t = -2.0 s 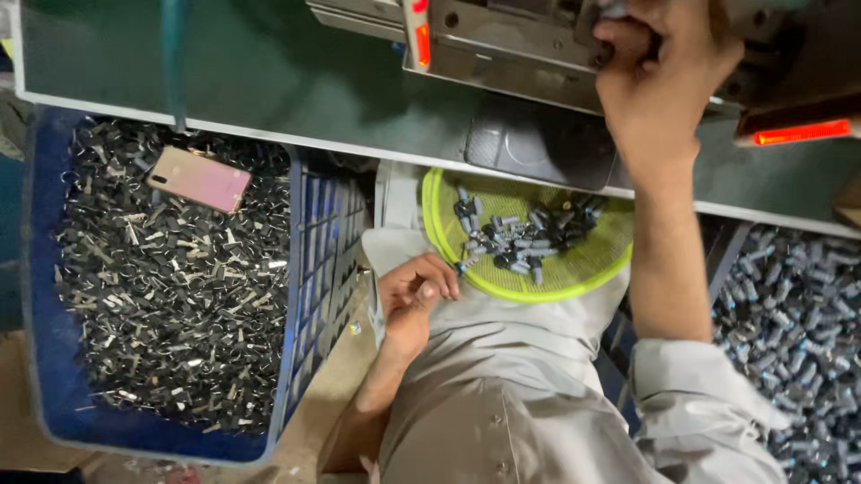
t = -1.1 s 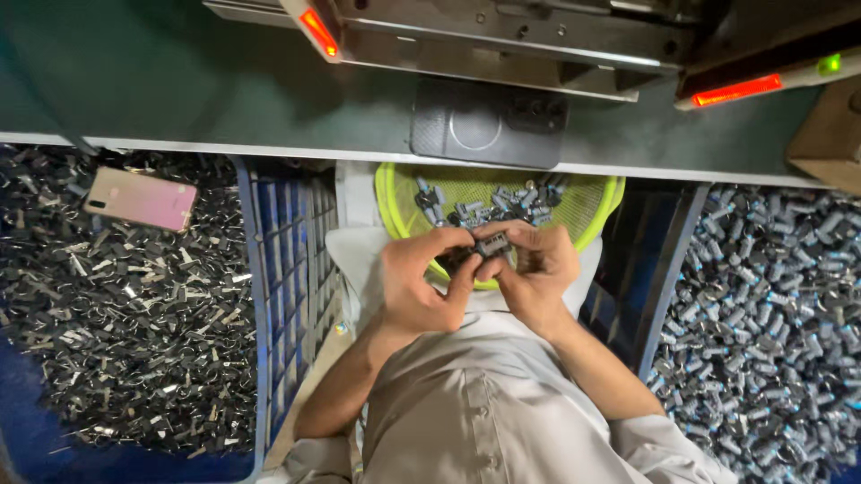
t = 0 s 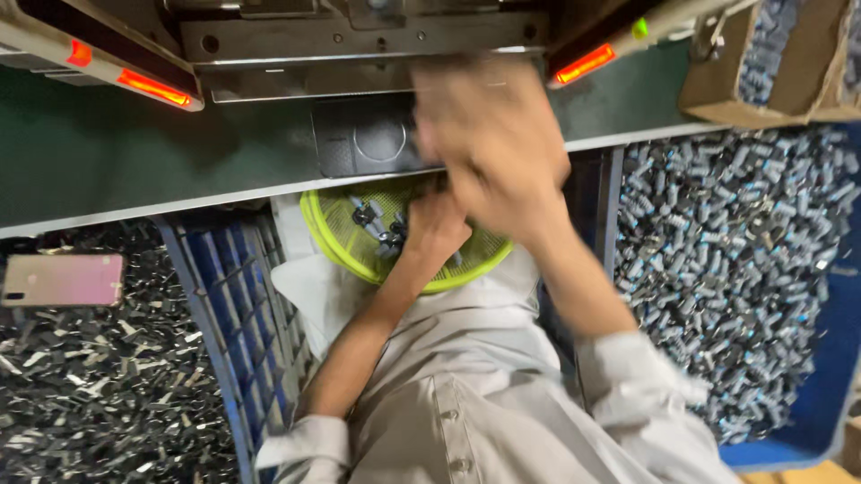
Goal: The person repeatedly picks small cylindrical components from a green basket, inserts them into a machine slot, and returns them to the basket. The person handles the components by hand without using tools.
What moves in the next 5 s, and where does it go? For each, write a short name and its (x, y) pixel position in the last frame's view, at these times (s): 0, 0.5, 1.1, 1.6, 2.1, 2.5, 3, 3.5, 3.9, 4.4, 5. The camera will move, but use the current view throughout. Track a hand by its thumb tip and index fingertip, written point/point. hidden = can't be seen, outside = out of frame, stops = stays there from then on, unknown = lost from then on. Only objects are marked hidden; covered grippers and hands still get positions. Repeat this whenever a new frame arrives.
gray cylindrical component: hidden (456, 247) (459, 200) outside outside outside hidden hidden hidden hidden hidden
gray cylindrical component: hidden hidden hidden hidden (395, 254) (416, 234) (398, 142) outside stops
gray component with blue cap: hidden hidden hidden hidden hidden hidden hidden hidden hidden (302, 100) (363, 188)
left hand: (460, 215)/(456, 208) (450, 259)/(436, 237) (404, 258)/(397, 250) (363, 282)/(398, 283) (388, 267)/(377, 254) (390, 268)/(388, 260) (360, 267)/(374, 249) unknown
right hand: (447, 140)/(435, 133) (476, 236)/(481, 231) (455, 204)/(478, 180) outside (424, 252)/(422, 245) (435, 227)/(456, 212) (424, 25)/outside (421, 187)/(421, 186) (463, 203)/(461, 203) (433, 222)/(427, 219) (415, 219)/(425, 215)

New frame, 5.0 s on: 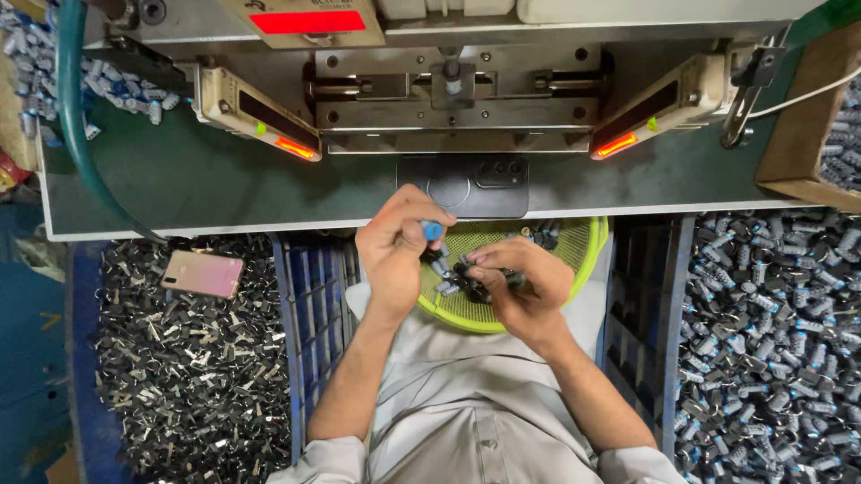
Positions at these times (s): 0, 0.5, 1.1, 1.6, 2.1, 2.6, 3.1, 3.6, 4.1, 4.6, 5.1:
gray component with blue cap: (432, 233) (433, 201) (401, 155) (409, 169) (419, 184) hidden hidden hidden hidden hidden hidden
left hand: (417, 223)/(445, 216) (421, 184)/(444, 192) (408, 149)/(409, 141) (415, 174)/(408, 164) (397, 170)/(399, 174) outside outside outside outside outside unknown
right hand: (476, 264)/(484, 261) (485, 273)/(486, 275) (483, 276)/(484, 277) (492, 267)/(489, 266) (524, 239)/(526, 238) (570, 181)/(575, 176) (578, 198)/(578, 192) (569, 209)/(573, 190) (561, 219)/(575, 190) (575, 175)/(583, 174) (515, 249)/(519, 242)

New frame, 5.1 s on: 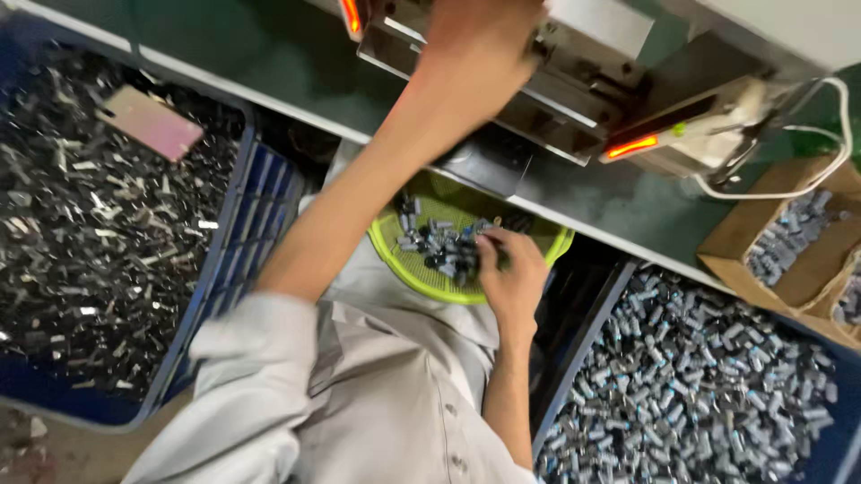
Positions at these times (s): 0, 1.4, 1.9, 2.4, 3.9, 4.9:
gray cylindrical component: hidden (484, 252) (550, 68) (546, 76) hidden hidden
right hand: (484, 240)/(491, 235) (477, 250)/(496, 245) (552, 69)/(556, 56) (416, 249)/(427, 233) (524, 196)/(519, 184) (450, 254)/(460, 245)

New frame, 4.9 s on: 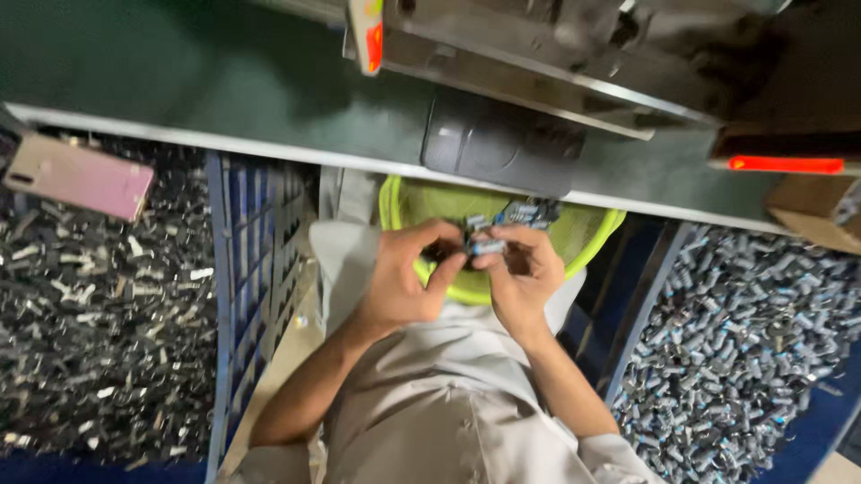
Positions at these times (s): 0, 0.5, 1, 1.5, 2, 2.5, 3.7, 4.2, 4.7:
gray cylindrical component: (487, 246) (617, 148) (592, 36) hidden hidden hidden hidden hidden hidden
gray cylindrical component: hidden hidden hidden (463, 260) (515, 243) hidden hidden hidden hidden
gray cylindrical component: hidden hidden hidden hidden hidden hidden (473, 234) (464, 251) (506, 234)
left hand: (462, 259)/(459, 245) (435, 254)/(433, 243) (408, 271)/(424, 275) (449, 265)/(442, 250) (380, 343)/(386, 324) (508, 224)/(502, 214) (467, 227)/(475, 222) (470, 250)/(470, 242) (478, 269)/(473, 262)
right hand: (483, 251)/(495, 241) (594, 132)/(650, 133) (611, 71)/(609, 75) (473, 261)/(477, 249) (520, 215)/(537, 222) (604, 56)/(610, 87) unknown

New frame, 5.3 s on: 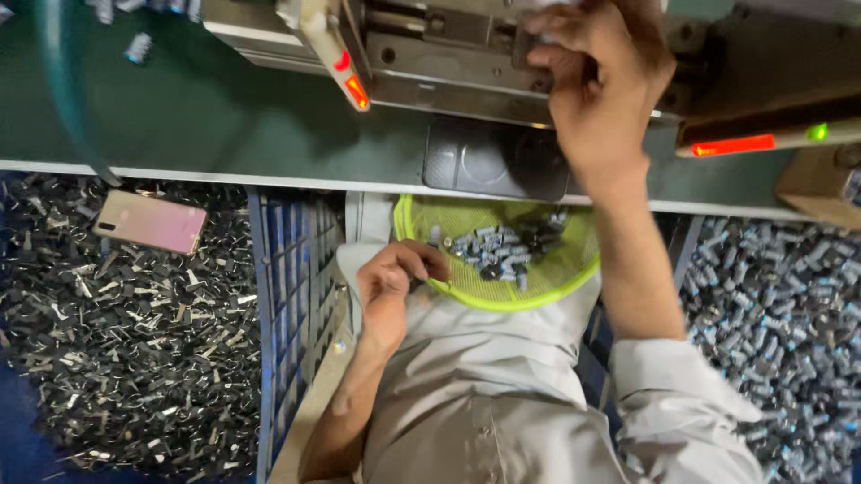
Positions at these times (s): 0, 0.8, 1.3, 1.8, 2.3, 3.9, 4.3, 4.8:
gray cylindrical component: hidden (474, 251) (501, 153) (531, 45) (531, 45) hidden hidden hidden
left hand: (393, 274)/(420, 272) (443, 277)/(439, 268) (479, 252)/(474, 224) (549, 220)/(577, 197) (478, 289)/(488, 272) (546, 243)/(538, 238) (570, 242)/(580, 228) (521, 258)/(528, 249)
right hand: (557, 33)/(547, 29) (478, 249)/(498, 236) (571, 46)/(565, 37) (565, 176)/(558, 157) (496, 281)/(507, 272) (573, 91)/(569, 88) (611, 254)/(619, 251) (541, 248)/(557, 238)

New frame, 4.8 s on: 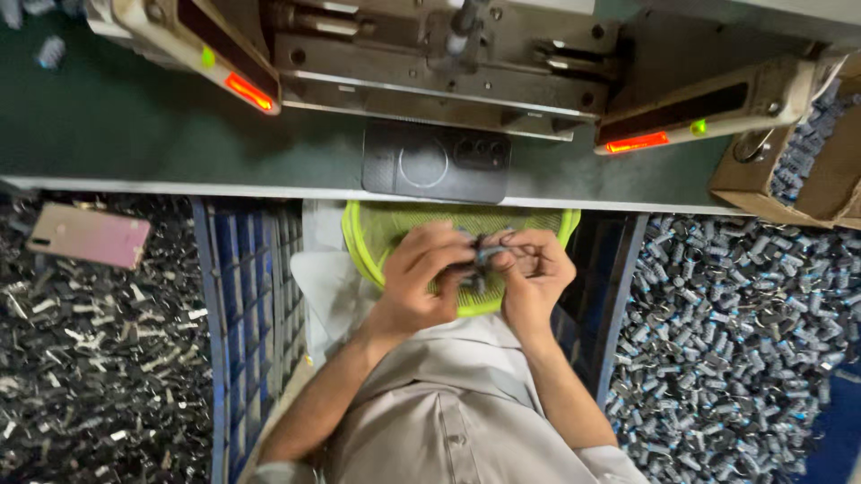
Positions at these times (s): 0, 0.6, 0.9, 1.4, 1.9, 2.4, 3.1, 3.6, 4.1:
gray cylindrical component: (491, 254) (465, 246) (533, 98) (468, 44) (468, 44) hidden hidden hidden hidden
gray cylindrical component: hidden hidden hidden hidden (455, 286) (471, 238) hidden hidden hidden
left hand: (465, 261)/(469, 251) (406, 289)/(418, 277) (392, 277)/(402, 269) (390, 306)/(398, 301) (427, 306)/(420, 293) (226, 290)/(322, 277) (277, 287)/(373, 221) (387, 304)/(398, 274) (451, 304)/(450, 272)
right hand: (492, 250)/(508, 240) (468, 245)/(491, 236) (532, 107)/(541, 103) (469, 185)/(468, 164) (456, 287)/(475, 273) (477, 232)/(495, 220) (491, 165)/(493, 154) (495, 259)/(494, 239) (479, 271)/(475, 253)

